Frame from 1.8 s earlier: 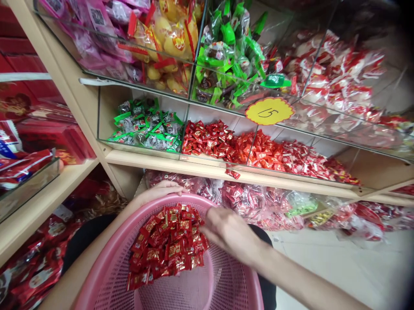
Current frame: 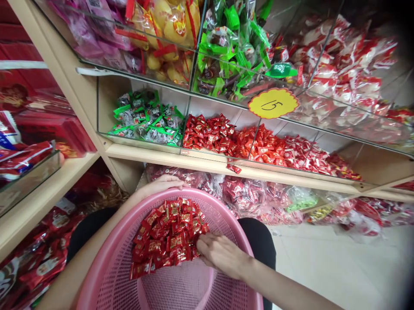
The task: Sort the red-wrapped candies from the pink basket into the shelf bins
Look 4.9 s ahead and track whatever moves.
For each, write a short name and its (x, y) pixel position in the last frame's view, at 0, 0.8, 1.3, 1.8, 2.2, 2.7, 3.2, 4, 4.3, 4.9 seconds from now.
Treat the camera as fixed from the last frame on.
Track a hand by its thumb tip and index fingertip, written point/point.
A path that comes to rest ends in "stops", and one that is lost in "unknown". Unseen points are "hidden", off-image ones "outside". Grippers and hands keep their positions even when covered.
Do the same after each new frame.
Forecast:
pink plastic basket: (172, 257) (171, 258) (172, 257) (172, 252) (173, 245) (174, 243) (175, 243) (172, 250) (171, 254) (172, 256)
red-wrapped candy: hidden hidden hidden hidden hidden hidden (218, 147) (219, 135) (216, 196) (203, 243)
right hand: (201, 251)/(201, 252) (202, 250)/(198, 250) (202, 250)/(198, 252) (200, 230)/(206, 225) (226, 151)/(227, 146) (220, 151)/(225, 146) (223, 156)/(217, 152) (215, 142)/(221, 136) (220, 206)/(223, 203) (212, 244)/(206, 243)

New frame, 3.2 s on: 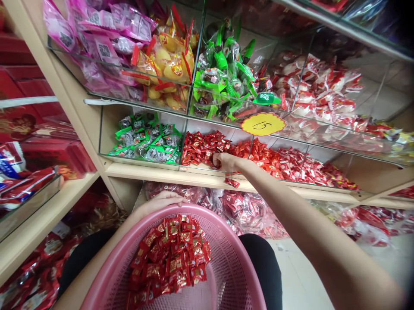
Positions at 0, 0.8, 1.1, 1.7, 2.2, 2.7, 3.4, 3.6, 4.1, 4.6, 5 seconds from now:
pink plastic basket: (175, 268) (172, 276) (172, 281) (173, 283) (172, 279) (174, 269) (173, 267) (172, 270) (172, 276) stops
red-wrapped candy: (216, 162) (217, 152) (216, 216) (205, 265) (208, 267) (213, 267) stops
red-wrapped candy: hidden hidden hidden hidden hidden hidden hidden (217, 159) (217, 248) (210, 254) (214, 256)
right hand: (222, 170)/(215, 166) (213, 159)/(218, 153) (221, 225)/(223, 222) (214, 266)/(208, 266) (216, 264)/(211, 264) (230, 165)/(226, 164) (223, 167)/(218, 162) (222, 164)/(220, 159) (226, 244)/(224, 249) (219, 259)/(217, 262) (219, 254)/(219, 254)

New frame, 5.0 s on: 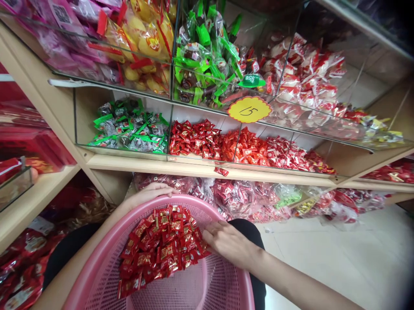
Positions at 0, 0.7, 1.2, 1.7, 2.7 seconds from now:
red-wrapped candy: hidden hidden hidden (212, 152) (194, 243)
right hand: (208, 239)/(208, 239) (211, 151)/(212, 144) (211, 153)/(214, 146) (211, 154)/(215, 147) (208, 249)/(201, 256)

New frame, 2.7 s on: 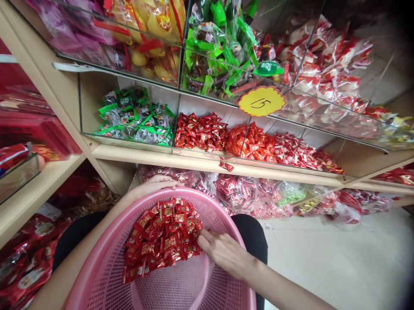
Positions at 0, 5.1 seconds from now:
pink plastic basket: (164, 257) (168, 240)
left hand: (177, 185)/(181, 186) (133, 210)/(128, 193)
right hand: (210, 242)/(203, 248) (226, 146)/(223, 145)

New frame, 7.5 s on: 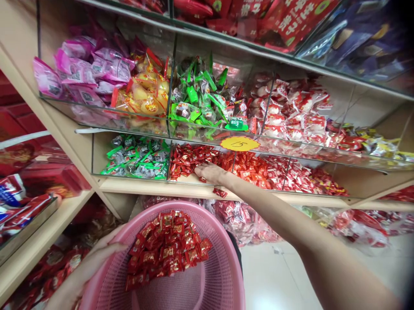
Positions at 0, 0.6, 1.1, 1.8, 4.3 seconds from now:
red-wrapped candy: (201, 178) (202, 181) (197, 244) (194, 250) hidden
right hand: (202, 174)/(198, 176) (208, 188)/(207, 188) (204, 250)/(202, 252) (199, 256)/(196, 257) (203, 211)/(206, 203)

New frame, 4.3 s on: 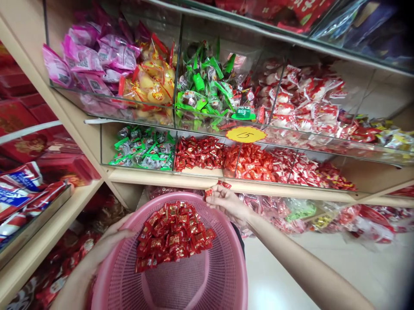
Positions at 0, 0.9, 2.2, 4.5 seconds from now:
red-wrapped candy: (208, 194) (206, 225) (201, 221) hidden
right hand: (208, 200)/(211, 193) (213, 229)/(208, 225) (212, 223)/(200, 217) (209, 205)/(205, 206)

